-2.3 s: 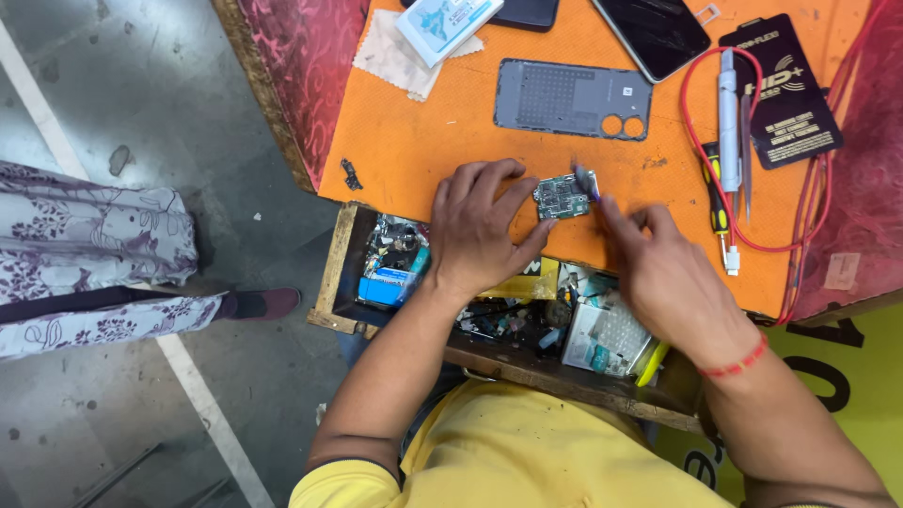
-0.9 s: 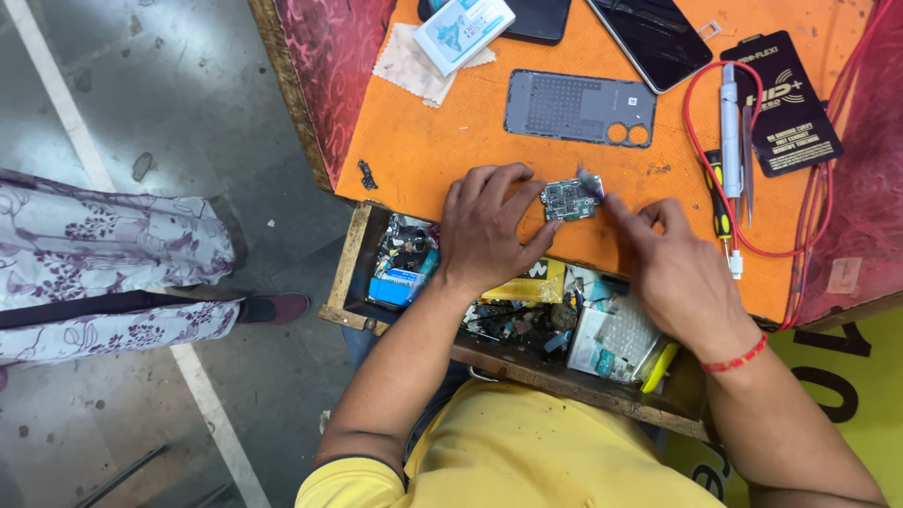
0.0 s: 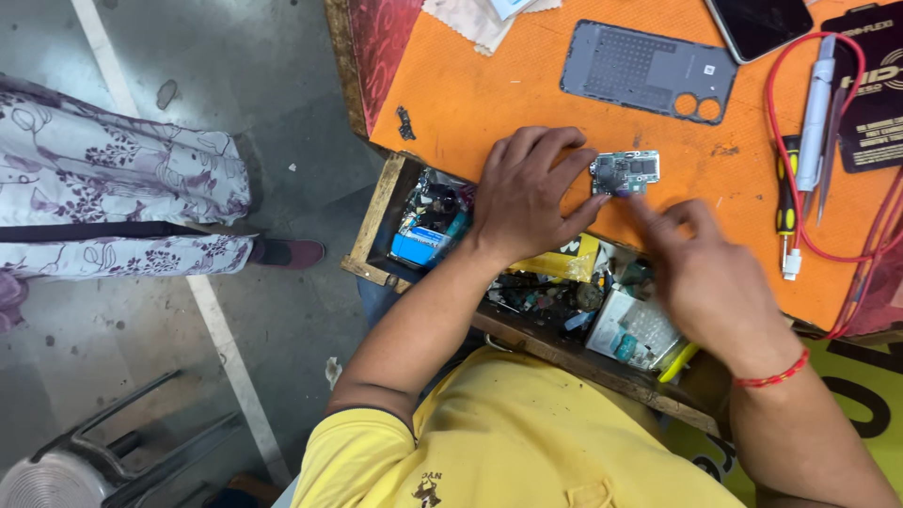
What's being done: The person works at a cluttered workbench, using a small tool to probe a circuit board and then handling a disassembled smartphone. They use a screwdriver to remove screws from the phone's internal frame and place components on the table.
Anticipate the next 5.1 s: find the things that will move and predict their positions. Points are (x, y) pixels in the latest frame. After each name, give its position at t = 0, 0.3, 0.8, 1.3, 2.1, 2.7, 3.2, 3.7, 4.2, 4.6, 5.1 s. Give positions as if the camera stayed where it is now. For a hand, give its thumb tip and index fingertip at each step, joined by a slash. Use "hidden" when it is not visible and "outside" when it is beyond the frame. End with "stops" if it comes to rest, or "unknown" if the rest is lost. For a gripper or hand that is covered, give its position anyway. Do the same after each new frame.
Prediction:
purple and teal toothbrush: (621, 190) (644, 182) (631, 186) (641, 175) (619, 188) (624, 170) (619, 180) (616, 184) (644, 167) (619, 177) (647, 151)
right hand: (664, 258)/(632, 197) (669, 243)/(651, 194) (668, 245)/(642, 191) (661, 229)/(645, 182) (659, 245)/(625, 186) (654, 228)/(635, 176) (650, 233)/(631, 187) (644, 239)/(622, 194) (658, 227)/(649, 176) (646, 237)/(628, 185) (664, 210)/(654, 160)

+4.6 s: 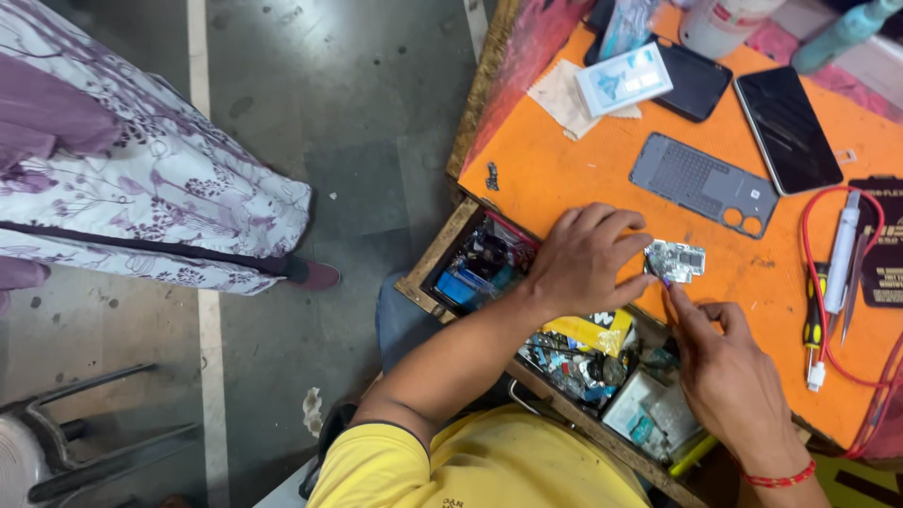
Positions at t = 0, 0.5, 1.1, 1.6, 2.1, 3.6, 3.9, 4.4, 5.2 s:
purple and teal toothbrush: (667, 279) (696, 264) (690, 262) (700, 261) (709, 259) (706, 281) (683, 286) (659, 291) (706, 275)
right hand: (683, 339)/(675, 288) (703, 319)/(701, 274) (703, 314)/(699, 273) (715, 320)/(698, 292) (718, 315)/(715, 269) (702, 334)/(708, 296) (695, 351)/(688, 296) (693, 347)/(682, 287) (706, 353)/(701, 291)

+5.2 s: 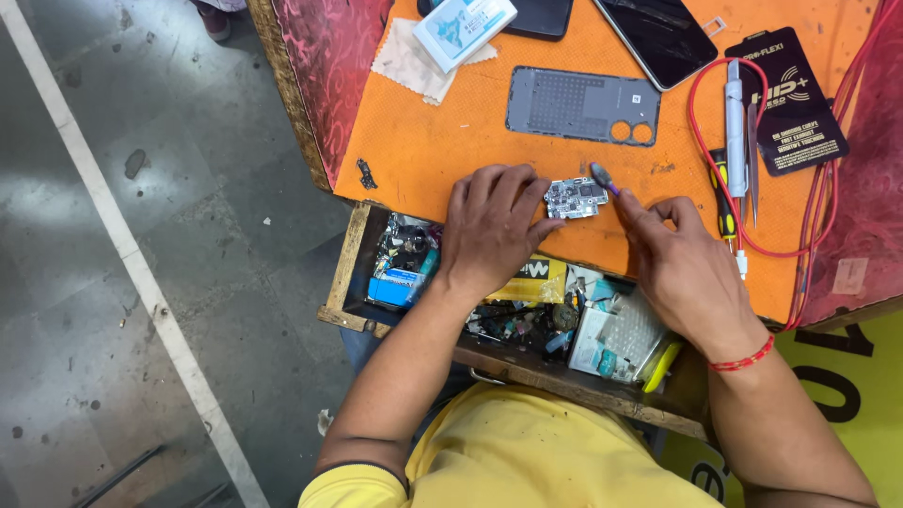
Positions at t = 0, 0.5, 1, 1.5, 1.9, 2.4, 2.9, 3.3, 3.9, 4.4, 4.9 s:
purple and teal toothbrush: (611, 188) (586, 200) (590, 212) (598, 192) (578, 205) (573, 208) (566, 212) (600, 178) (576, 209) (596, 200) (590, 195)
right hand: (636, 264)/(611, 206) (618, 257)/(589, 208) (620, 259)/(592, 208) (622, 241)/(604, 194) (606, 251)/(586, 214) (606, 251)/(585, 211) (604, 252)/(580, 207) (623, 243)/(602, 190) (620, 253)/(591, 203) stops

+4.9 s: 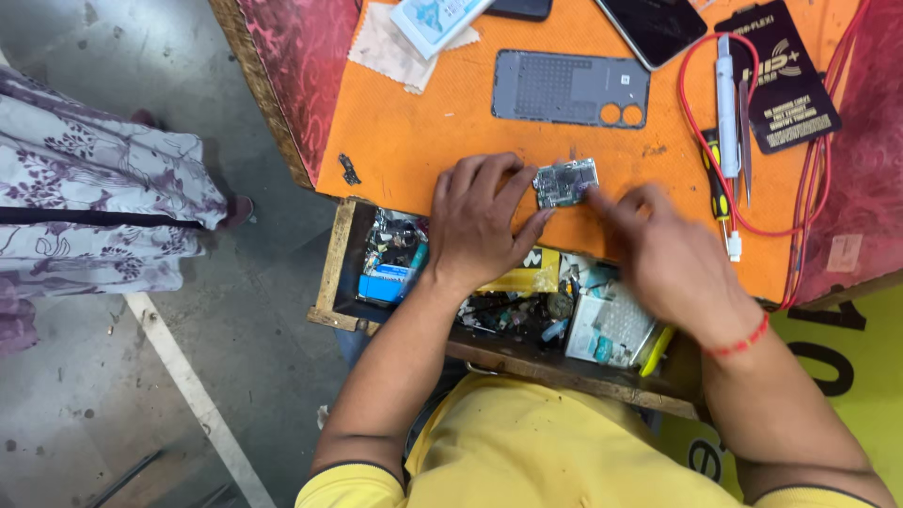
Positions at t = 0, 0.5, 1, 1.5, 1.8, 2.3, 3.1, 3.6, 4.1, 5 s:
purple and teal toothbrush: (587, 186) (586, 185) (546, 222) (553, 242) (536, 264) (550, 249) (506, 272) (524, 260) (531, 252) (516, 261)
right hand: (618, 245)/(592, 191) (621, 242)/(591, 191) (604, 255)/(574, 213) (610, 240)/(586, 193) (603, 238)/(581, 196) (614, 230)/(589, 187) (605, 230)/(578, 184) (604, 228)/(578, 185) (605, 233)/(582, 189) (606, 217)/(586, 178)

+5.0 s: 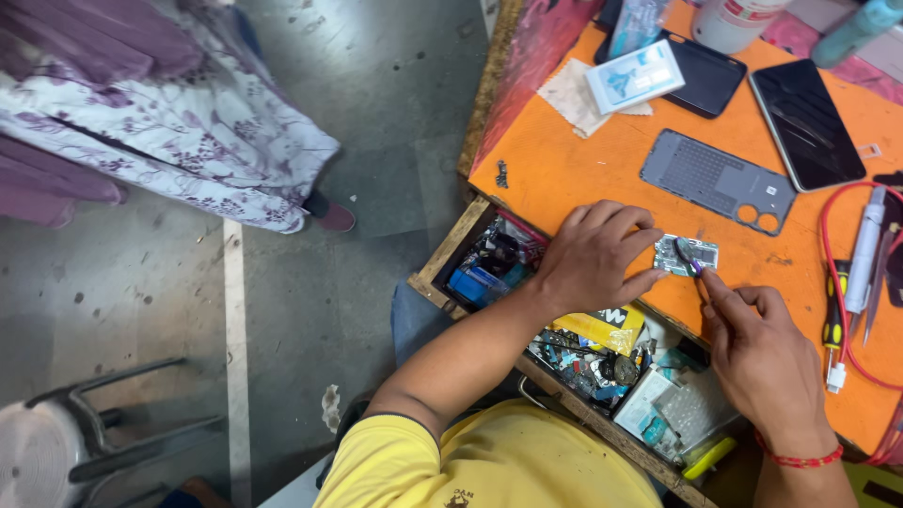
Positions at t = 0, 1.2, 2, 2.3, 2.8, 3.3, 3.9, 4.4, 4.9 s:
purple and teal toothbrush: (696, 267) (726, 272) (765, 278) (780, 280) (746, 317) stops
smartphone with exposed back: hidden (339, 79) (590, 227) (563, 232) (592, 261) (643, 345) (616, 285) (558, 243) (563, 243)
left hand: (656, 277)/(653, 236) (339, 142)/(414, 76) (624, 284)/(652, 243) (575, 290)/(612, 267) (586, 314)/(615, 313) (617, 365)/(594, 375) (617, 293)/(650, 251) (499, 213)/(596, 224) (500, 209)/(603, 225)
right hand: (710, 313)/(703, 273) (726, 296)/(735, 264) (751, 286)/(763, 256) (772, 292)/(791, 271) (670, 323)/(699, 266) (677, 352)/(665, 294) (602, 339)/(659, 273) (618, 328)/(631, 307) (605, 345)/(586, 323)

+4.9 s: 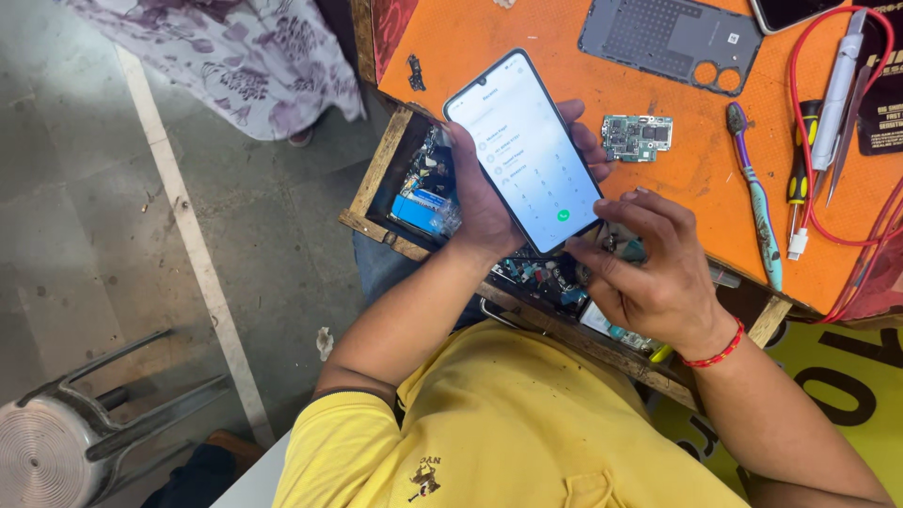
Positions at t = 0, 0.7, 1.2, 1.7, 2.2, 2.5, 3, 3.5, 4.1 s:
small green circuit board: (636, 137) (636, 137) (636, 127) (540, 73) (556, 73) stops
smartphone with exposed back: (525, 152) (512, 164) (500, 175) (463, 195) (735, 128) (898, 99) (687, 159) (666, 124) (667, 132)
left hand: (438, 130)/(571, 116) (431, 138)/(543, 113) (411, 154)/(535, 119) (373, 180)/(482, 126) (691, 254)/(670, 122) (768, 294)/(775, 187) (553, 117)/(562, 71) (592, 130)/(590, 69) (607, 172)/(592, 88)
right hand: (595, 263)/(569, 245) (656, 192)/(678, 160) (634, 176)/(650, 119) (521, 110)/(540, 67) (767, 187)/(771, 173) outside (738, 162)/(735, 132) (709, 126)/(740, 95) (869, 77)/(889, 65)

